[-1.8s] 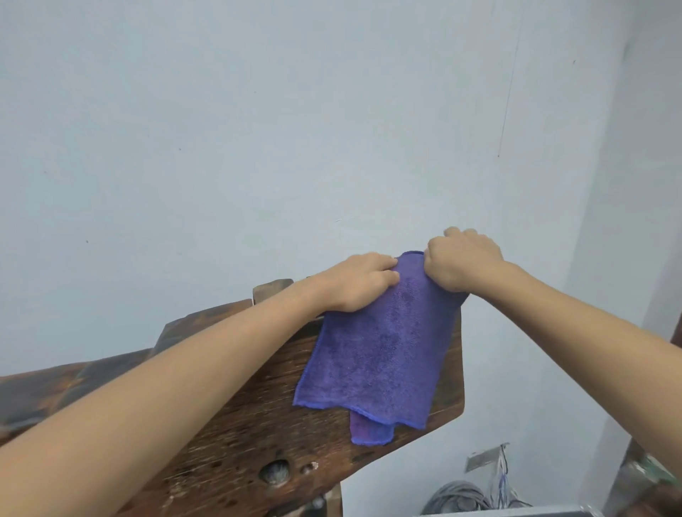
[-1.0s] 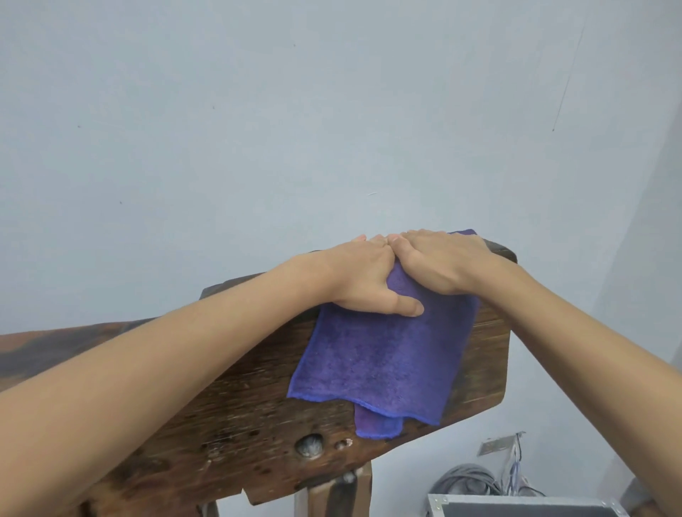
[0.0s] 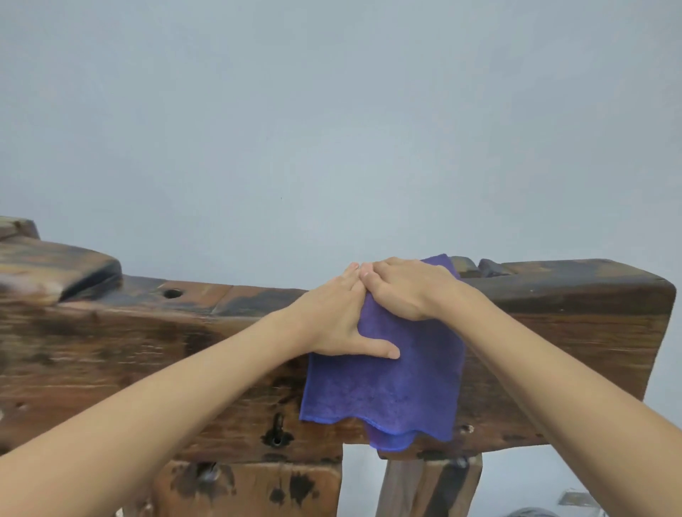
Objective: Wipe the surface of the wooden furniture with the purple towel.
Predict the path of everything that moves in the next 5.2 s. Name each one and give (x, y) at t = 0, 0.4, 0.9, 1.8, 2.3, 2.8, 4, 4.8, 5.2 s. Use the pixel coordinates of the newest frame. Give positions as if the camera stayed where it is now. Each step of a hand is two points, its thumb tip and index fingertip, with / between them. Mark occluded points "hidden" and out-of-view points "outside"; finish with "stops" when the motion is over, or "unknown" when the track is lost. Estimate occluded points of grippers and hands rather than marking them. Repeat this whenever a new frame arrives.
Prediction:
purple towel: (389, 365) (352, 372) (293, 380) (173, 371) (121, 366) (164, 355) (34, 335) outside outside
left hand: (402, 353)/(389, 267) (354, 358)/(349, 288) (298, 356)/(296, 279) (162, 336)/(175, 277) (115, 322)/(137, 286) (178, 276)/(169, 286) outside/(17, 223) outside outside
right hand: (369, 268)/(369, 271) (329, 281)/(339, 290) (280, 282)/(292, 295) (149, 269)/(169, 280) (96, 252)/(124, 250) (190, 269)/(204, 285) outside/(20, 212) outside outside

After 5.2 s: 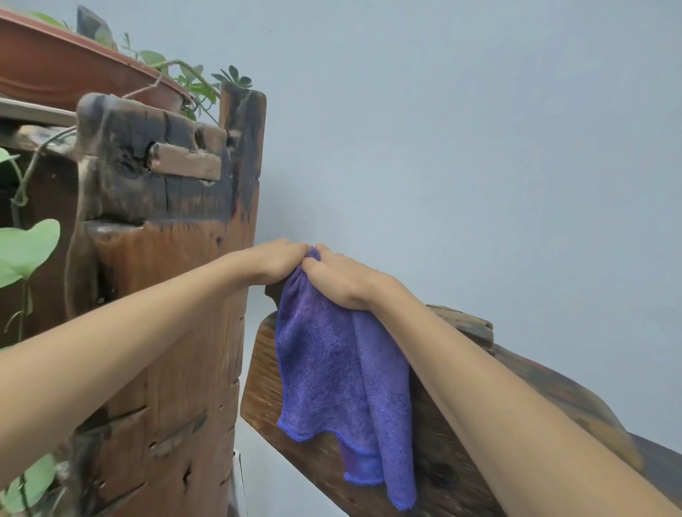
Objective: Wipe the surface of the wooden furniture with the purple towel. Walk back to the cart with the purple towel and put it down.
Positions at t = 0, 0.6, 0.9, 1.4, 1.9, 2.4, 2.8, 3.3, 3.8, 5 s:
purple towel: (341, 373) (320, 374) (308, 404) (309, 500) outside hidden hidden hidden hidden hidden
left hand: (303, 244)/(309, 268) (276, 250)/(299, 276) (291, 270)/(304, 265) (354, 383)/(366, 361) outside outside unknown
right hand: (308, 260)/(317, 244) (273, 294)/(275, 283) (283, 331)/(268, 255) (377, 437)/(391, 340) outside unknown

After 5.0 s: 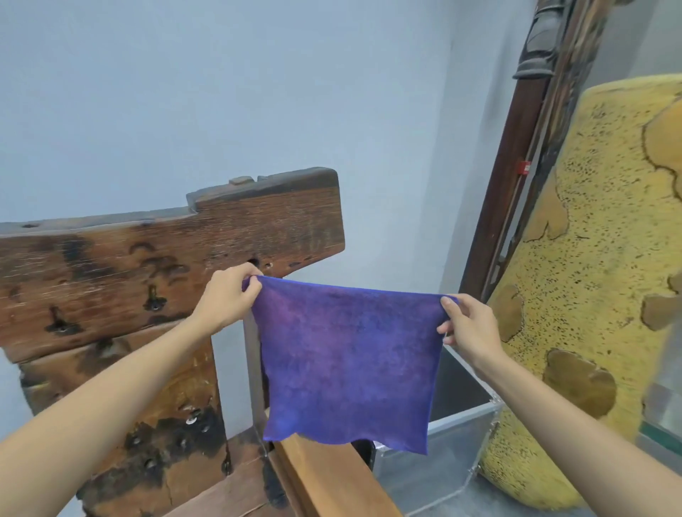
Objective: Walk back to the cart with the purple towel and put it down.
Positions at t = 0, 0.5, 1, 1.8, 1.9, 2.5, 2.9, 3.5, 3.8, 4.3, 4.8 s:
purple towel: (350, 365) (481, 380) (626, 434) outside outside outside outside outside outside outside outside
left hand: (248, 280)/(261, 285) (398, 291)/(402, 297) (555, 316)/(547, 321) outside outside outside outside outside outside outside outside
right hand: (446, 300)/(438, 304) (606, 353)/(594, 358) outside outside outside outside outside outside outside outside outside

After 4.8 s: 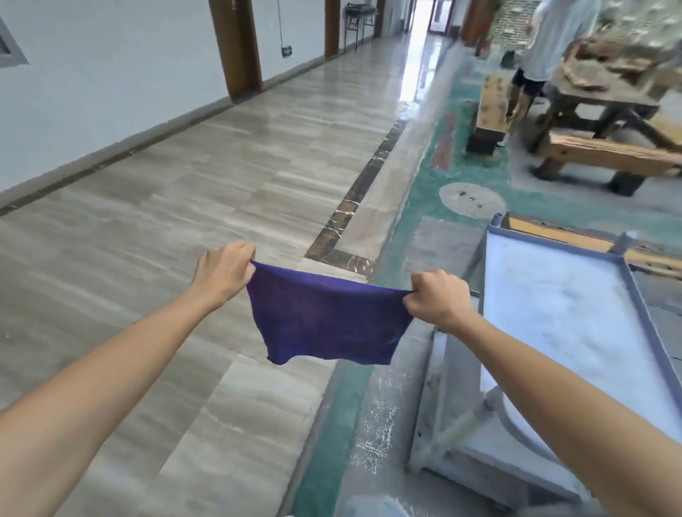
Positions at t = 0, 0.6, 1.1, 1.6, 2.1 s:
purple towel: (326, 317) (404, 285) (461, 265) (495, 275) (516, 284)
left hand: (242, 265)/(243, 263) (361, 219)/(362, 219) (442, 206)/(443, 206) (520, 208)/(518, 214) (567, 232)/(567, 239)
right hand: (420, 300)/(423, 297) (484, 304)/(489, 306) (525, 311)/(527, 313) (552, 321)/(560, 316) (581, 338)/(580, 342)

